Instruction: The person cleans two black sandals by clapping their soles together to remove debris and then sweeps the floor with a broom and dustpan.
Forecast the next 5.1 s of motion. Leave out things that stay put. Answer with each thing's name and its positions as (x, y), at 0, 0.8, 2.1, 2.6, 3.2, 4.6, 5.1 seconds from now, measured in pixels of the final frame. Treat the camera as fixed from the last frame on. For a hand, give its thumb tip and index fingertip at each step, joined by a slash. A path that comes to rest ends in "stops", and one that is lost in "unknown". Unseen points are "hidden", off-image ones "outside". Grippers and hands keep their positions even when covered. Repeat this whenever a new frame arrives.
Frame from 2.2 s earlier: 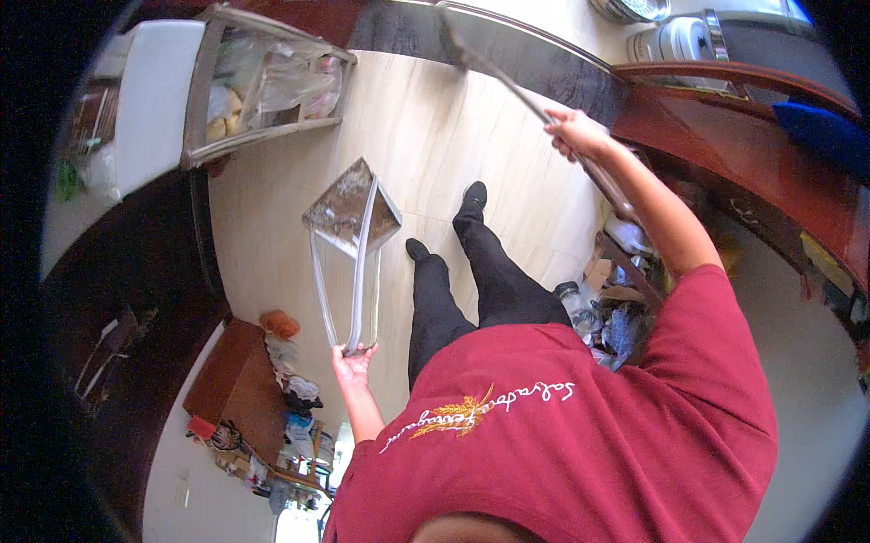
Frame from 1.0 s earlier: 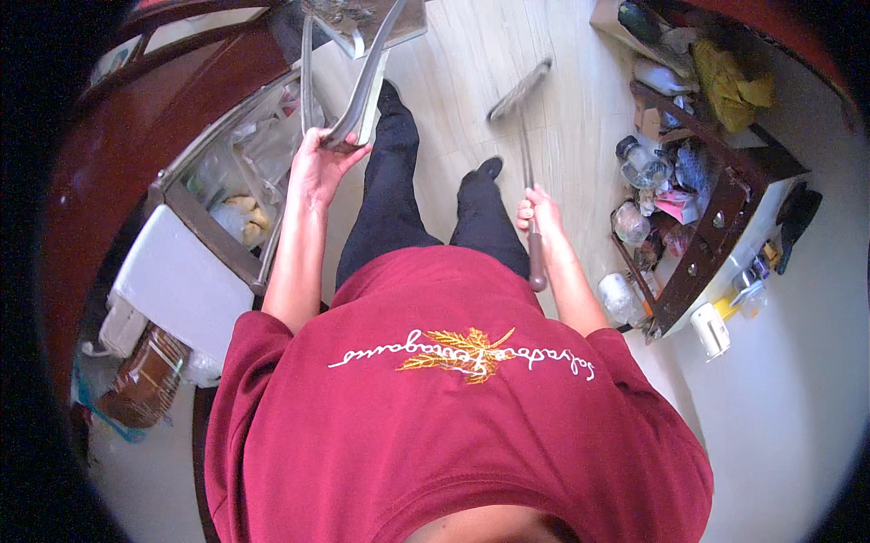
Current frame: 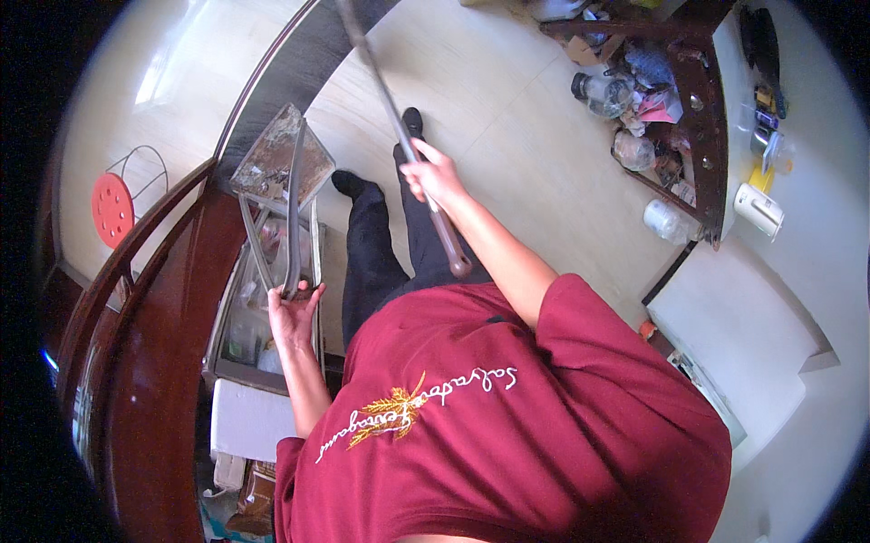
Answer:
long-handled broom: (383, 95) (538, 55) outside outside (317, 27) (277, 106) (177, 100)
metal dustpan with tall handle: (283, 170) (319, 78) (234, 142) (248, 144) (231, 151) (242, 184) (235, 199)
left hand: (278, 285)/(288, 285) (279, 230)/(293, 226) (259, 262)/(271, 259) (273, 257)/(283, 255) (263, 254)/(274, 253) (300, 273)/(305, 274) (305, 273)/(311, 270)
right hand: (406, 170)/(414, 142) (513, 72)/(518, 75) (398, 17)/outside (439, 31)/(438, 14) (365, 49)/(367, 31) (301, 115)/(310, 115) (213, 100)/(223, 97)

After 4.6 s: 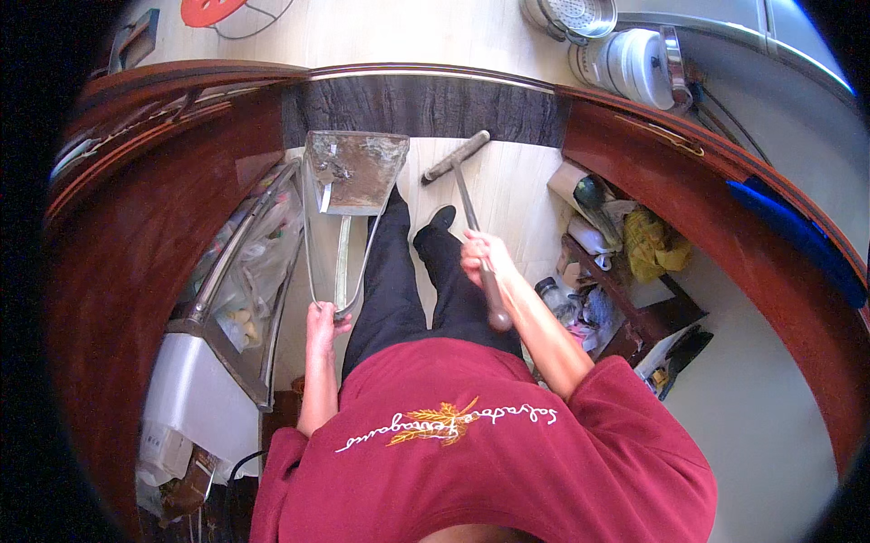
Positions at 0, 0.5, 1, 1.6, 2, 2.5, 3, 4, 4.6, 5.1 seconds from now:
long-handled broom: (465, 200) (457, 103) (426, 144) (408, 141) (468, 92) (445, 71) (463, 61) (427, 62) (472, 84) (480, 86)
metal dustpan with tall handle: (351, 181) (333, 182) (343, 180) (360, 202) (347, 193) (357, 185) (363, 172) (371, 146) (373, 144) (380, 137)
left hand: (331, 303)/(331, 305) (332, 305)/(335, 306) (351, 329)/(356, 333) (381, 340)/(386, 339) (381, 325)/(385, 324) (386, 317)/(388, 318) (387, 310)/(390, 310) (382, 292)/(386, 293) (383, 288)/(387, 289) (385, 284)/(388, 286)
right hand: (470, 229)/(479, 240) (474, 160)/(483, 173) (492, 189)/(506, 190) (444, 155)/(437, 149) (516, 135)/(502, 116) (491, 98)/(483, 91) (505, 81)/(498, 75) (466, 94)/(455, 83) (522, 125)/(514, 104) (540, 141)/(530, 116)

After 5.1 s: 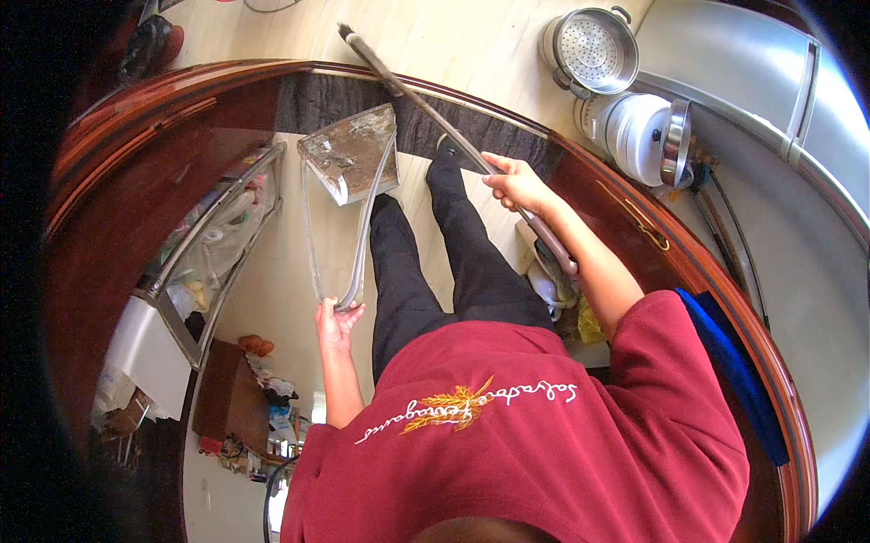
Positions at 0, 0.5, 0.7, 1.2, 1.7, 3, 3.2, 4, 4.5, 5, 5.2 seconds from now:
long-handled broom: (442, 124) (438, 135) (471, 136) (474, 143) (503, 139) (548, 147) (540, 152) (463, 140) (496, 126) (446, 110) (440, 114)
metal dustpan with tall handle: (349, 160) (356, 159) (358, 158) (355, 163) (362, 164) (330, 71) (330, 74) (329, 64) (340, 36) (341, 21) (330, 25)
left hand: (333, 298)/(337, 300) (332, 295)/(335, 298) (336, 295)/(338, 299) (336, 296)/(338, 299) (332, 293)/(334, 296) (243, 127)/(250, 136) (240, 130)/(245, 138) (244, 102)/(250, 112) (252, 49)/(257, 57) (238, 32)/(243, 41) (244, 28)/(249, 38)
right hand: (490, 182)/(488, 156) (477, 188)/(473, 160) (501, 194)/(498, 160) (514, 200)/(505, 170) (539, 197)/(534, 167) (543, 208)/(558, 188) (531, 218)/(547, 198) (447, 183)/(463, 174) (490, 194)/(507, 183) (452, 158)/(456, 152) (440, 173)/(441, 166)

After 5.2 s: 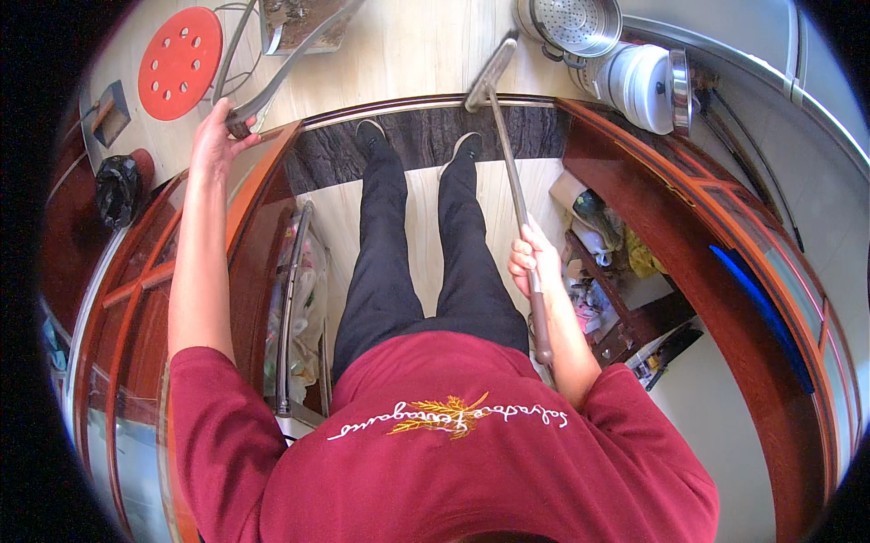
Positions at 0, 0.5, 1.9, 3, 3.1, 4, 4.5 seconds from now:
long-handled broom: (510, 162) (506, 172) (459, 184) (432, 200) (424, 223) (425, 239) (442, 233)
metal dustpan with tall handle: (299, 27) (301, 49) (282, 57) stops
left hand: (228, 98)/(239, 105) (213, 116)/(221, 126) (443, 308)/(439, 304) (453, 347)/(438, 330) (445, 369)/(431, 351) (441, 371)/(429, 351) (457, 367)/(444, 345)
right hand: (527, 227)/(523, 216) (526, 226)/(530, 253) (433, 208)/(430, 218) (415, 249)/(421, 255) (410, 276)/(417, 280) (415, 286)/(422, 290) (434, 274)/(439, 281)

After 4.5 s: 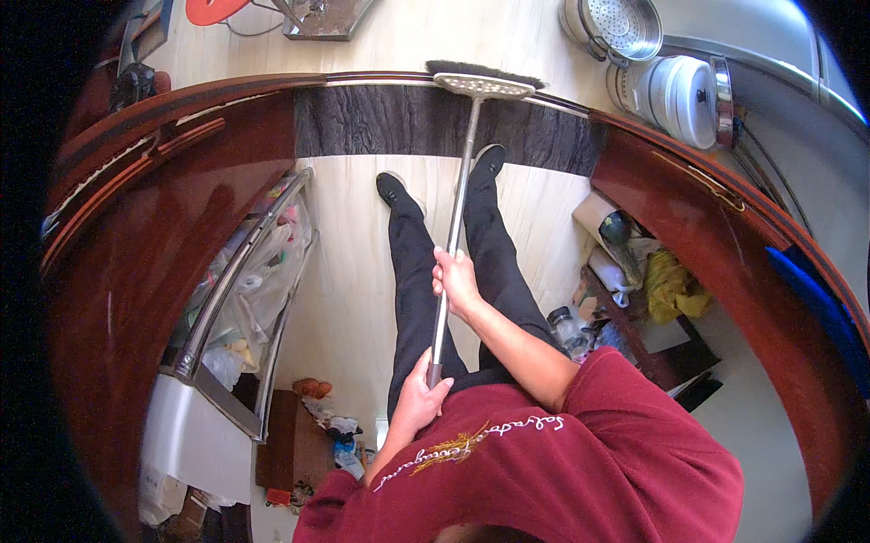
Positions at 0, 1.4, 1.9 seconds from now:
long-handled broom: (461, 190) outside outside
right hand: (440, 248)/(445, 259) outside (427, 16)/(434, 16)

